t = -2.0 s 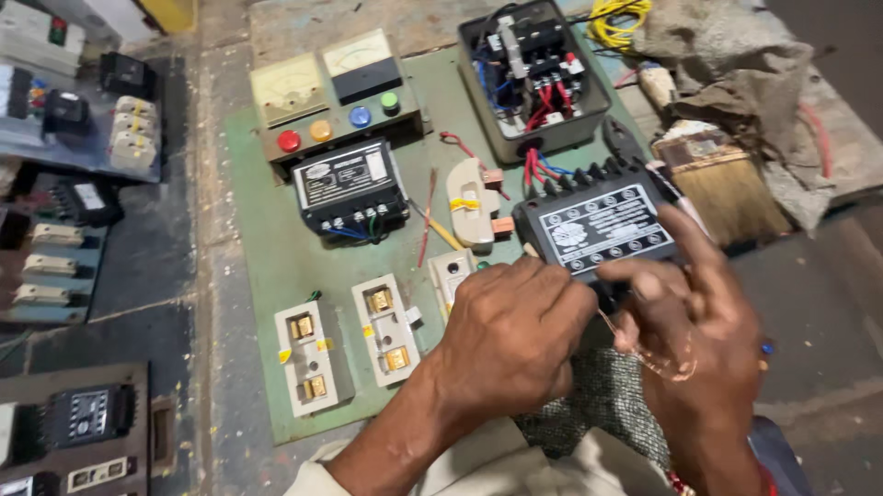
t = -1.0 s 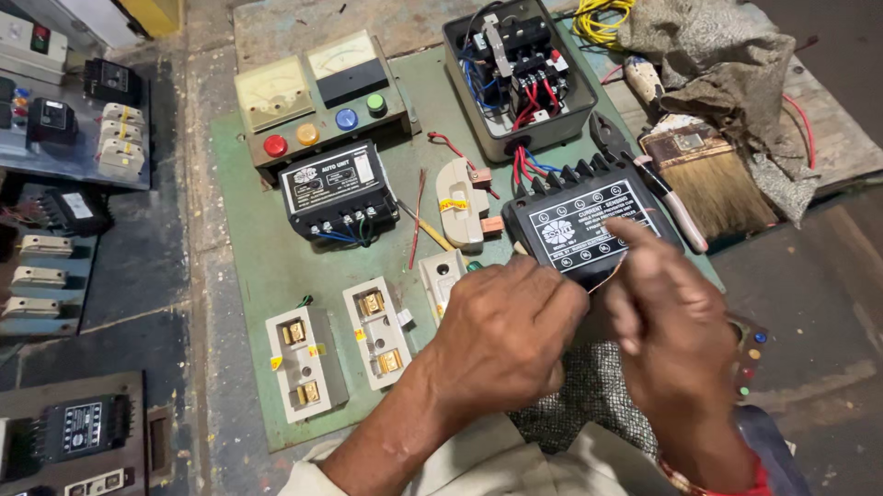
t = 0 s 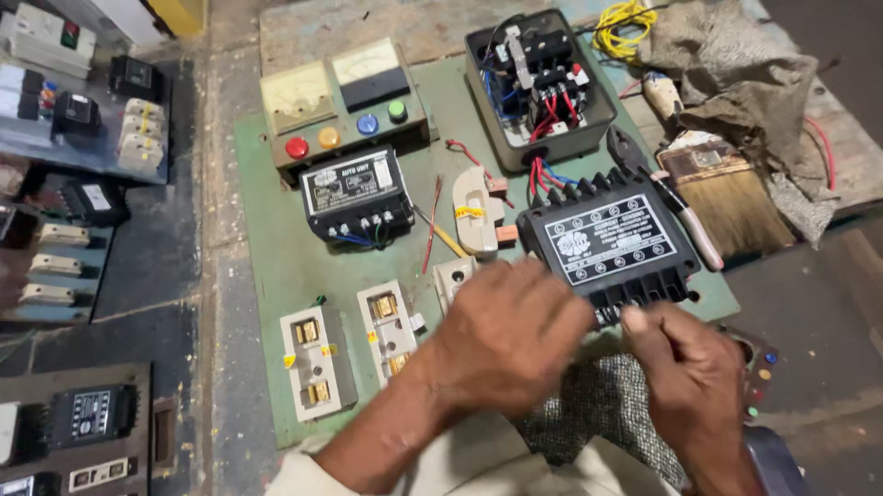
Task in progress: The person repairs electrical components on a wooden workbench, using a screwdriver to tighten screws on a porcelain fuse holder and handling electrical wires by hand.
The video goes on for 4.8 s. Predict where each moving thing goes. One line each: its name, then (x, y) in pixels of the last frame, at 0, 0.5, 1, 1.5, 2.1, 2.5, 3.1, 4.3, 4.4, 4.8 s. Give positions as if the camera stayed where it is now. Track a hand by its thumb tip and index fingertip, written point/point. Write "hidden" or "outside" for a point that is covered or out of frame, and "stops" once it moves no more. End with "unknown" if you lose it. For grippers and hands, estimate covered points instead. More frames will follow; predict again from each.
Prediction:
thin copper wire strand: (607, 316) (603, 318) hidden hidden hidden hidden (579, 304) (553, 284) stops
left hand: (568, 332)/(553, 326) (556, 318)/(547, 307) (552, 316)/(535, 309) (516, 311)/(533, 274) (569, 334)/(574, 324) (579, 337)/(570, 324) (559, 321)/(549, 309) (515, 290)/(534, 284) (521, 287)/(535, 287) (539, 290)/(547, 296)
right hand: (629, 305)/(618, 327) (641, 299)/(627, 326) (618, 291)/(613, 310) (602, 291)/(606, 319) (668, 279)/(628, 295) (655, 296)/(629, 318) (604, 285)/(604, 336) (572, 288)/(554, 286) (578, 285)/(559, 278) (570, 289)/(585, 271)

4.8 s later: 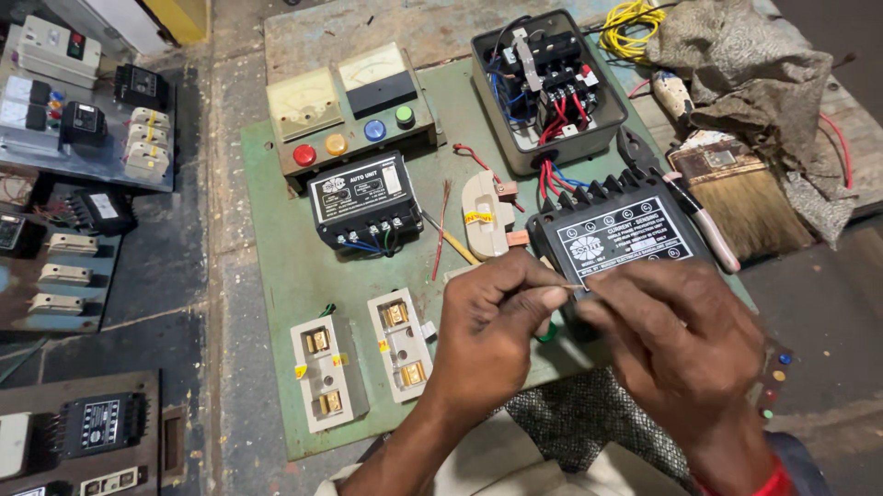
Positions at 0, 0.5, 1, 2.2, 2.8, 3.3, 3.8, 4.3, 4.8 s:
thin copper wire strand: (573, 287) (566, 280) (564, 272) (579, 292) (574, 280) (556, 277) (550, 280) (543, 281) (554, 308)
left hand: (555, 298)/(564, 304) (536, 286)/(547, 293) (527, 283)/(535, 289) (539, 298)/(553, 295) (543, 288)/(552, 291) (526, 285)/(535, 288) (514, 287)/(523, 289) (510, 292)/(518, 298) (542, 345)/(539, 319)
right hand: (589, 298)/(604, 280) (611, 296)/(671, 237) (605, 270)/(591, 270) (611, 284)/(601, 285) (608, 280)/(623, 263) (655, 272)/(651, 248) (593, 262)/(573, 274) (577, 279)/(579, 275) (581, 280)/(583, 299)

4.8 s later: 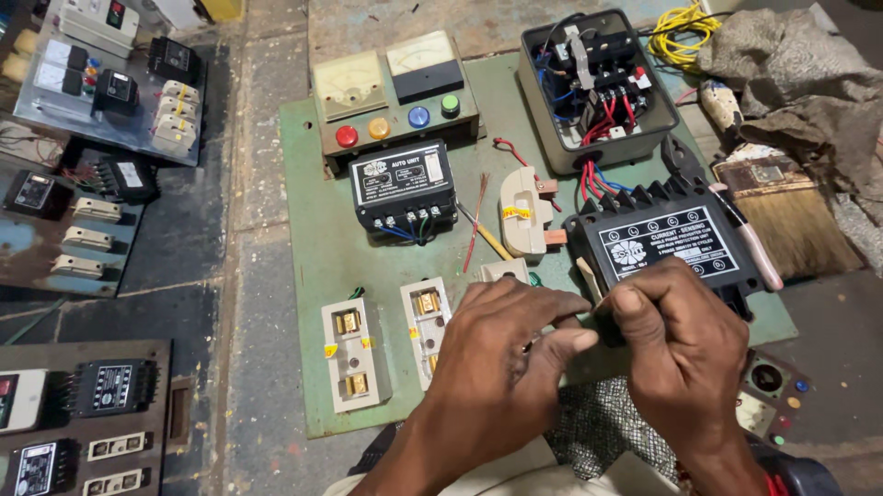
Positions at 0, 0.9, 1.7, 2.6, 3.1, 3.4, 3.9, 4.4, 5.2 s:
thin copper wire strand: (593, 311) (433, 229) hidden hidden hidden (466, 197) (469, 185) hidden hidden
green-handled screwdriver with yellow shaft: (508, 258) (508, 258) (679, 163) (733, 157) (552, 261) (570, 267) (581, 282) (607, 234) (678, 234)
left hand: (581, 346)/(579, 320) (440, 242)/(447, 245) (500, 200)/(502, 202) (536, 228)/(488, 171) (498, 157)/(535, 161) (524, 160)/(561, 185) (534, 143)/(565, 178) (556, 93)/(581, 120) (659, 164)/(673, 194)
right hand: (623, 285)/(621, 305) (553, 284)/(548, 267) (735, 146)/(767, 137) (863, 113)/(848, 121) (585, 314)/(563, 284) (587, 286)/(561, 314) (617, 297)/(577, 342) (615, 246)/(617, 284) (684, 268)/(701, 208)

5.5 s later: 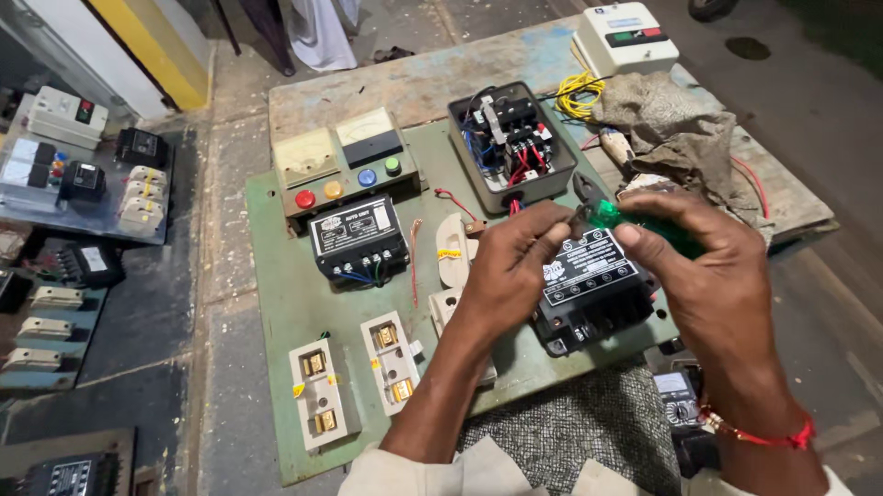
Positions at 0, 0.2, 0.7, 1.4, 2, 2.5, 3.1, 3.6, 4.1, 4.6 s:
green-handled screwdriver with yellow shaft: (596, 215) (608, 215) (619, 249) (597, 253) (859, 227) outside (846, 167) (752, 185) (517, 242) (486, 253)
left hand: (566, 229)/(576, 232) (577, 233)/(585, 228) (596, 258)/(606, 251) (572, 265)/(572, 264) (797, 255)/(780, 260) (741, 193)/(756, 207) (764, 227)/(780, 253) (639, 256)/(651, 257) (461, 247)/(456, 254) (452, 257)/(444, 253)
right hand: (622, 235)/(625, 212) (638, 232)/(634, 202) (651, 224)/(640, 175) (630, 223)/(645, 207) outside outside outside (860, 129)/(798, 151) (523, 202)/(549, 226) (500, 240)/(498, 217)

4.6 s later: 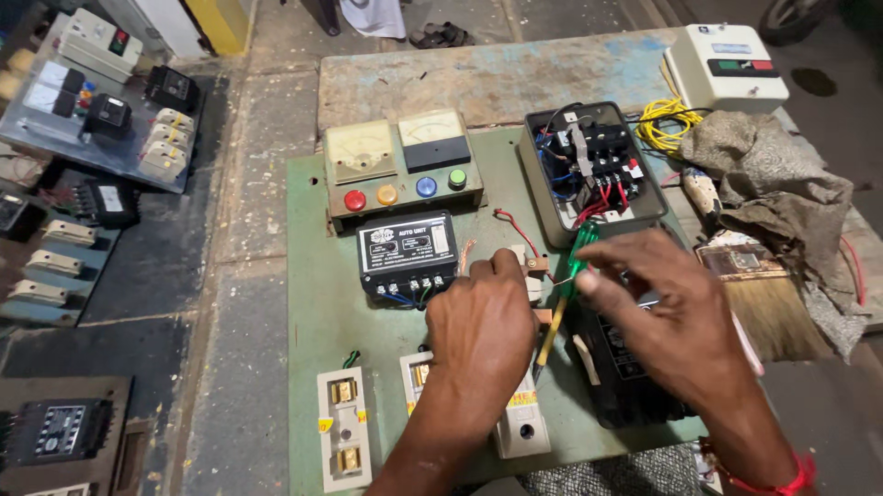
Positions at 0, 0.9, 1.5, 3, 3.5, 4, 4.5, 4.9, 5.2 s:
thin copper wire strand: (559, 281) (567, 274) (576, 286) (600, 270) (591, 274) hidden hidden hidden hidden
green-handled screwdriver with yellow shaft: (566, 295) (571, 290) (576, 289) (588, 266) (581, 263) (581, 272) (579, 283) (618, 311) (606, 318)
white porcelain fuse carrier with copper prongs: (521, 273) (521, 273) (521, 273) (521, 273) (521, 273) (521, 273) (521, 273) (521, 273) (550, 288)
left hand: (513, 286)/(504, 279) (545, 303)/(555, 285) (563, 288)/(571, 304) (585, 279)/(595, 281) (582, 281)/(590, 297) (571, 279)/(580, 290) (503, 266)/(502, 266) (502, 266)/(503, 264) (496, 257)/(495, 256)
right hand: (588, 284)/(585, 254) (582, 276)/(585, 269) (630, 253)/(596, 252) (610, 280)/(608, 260) (602, 268)/(600, 270) (629, 253)/(607, 245) (581, 245)/(605, 213) (557, 239)/(569, 218) (521, 267)/(551, 232)

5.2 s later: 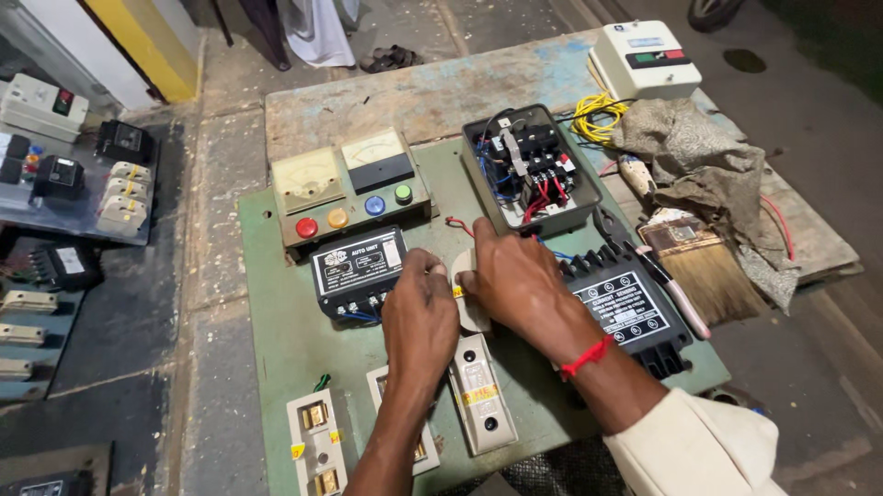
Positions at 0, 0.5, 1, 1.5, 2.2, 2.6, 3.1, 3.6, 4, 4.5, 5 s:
green-handled screwdriver with yellow shaft: (548, 312) (535, 324) (620, 357) (652, 429) (690, 474) (654, 470) (658, 473) outside (641, 437) (650, 457) (643, 460)
white porcelain fuse carrier with copper prongs: (468, 291) (453, 312) outside outside outside outside outside outside outside outside outside
left hand: (436, 269)/(437, 268) (416, 285)/(409, 291) (459, 322)/(477, 323) (527, 435)/(548, 395) outside/(536, 476) outside/(536, 472) outside/(531, 460) outside/(529, 464) outside/(502, 480) outside/(495, 477) outside/(489, 477)
right hand: (465, 275)/(489, 238) (462, 283)/(479, 242) (506, 333)/(500, 263) (562, 364)/(558, 344) outside/(825, 462) outside/(773, 460) outside/(792, 464) outside (721, 409)/(728, 377) outside/(687, 410) outside/(706, 417)

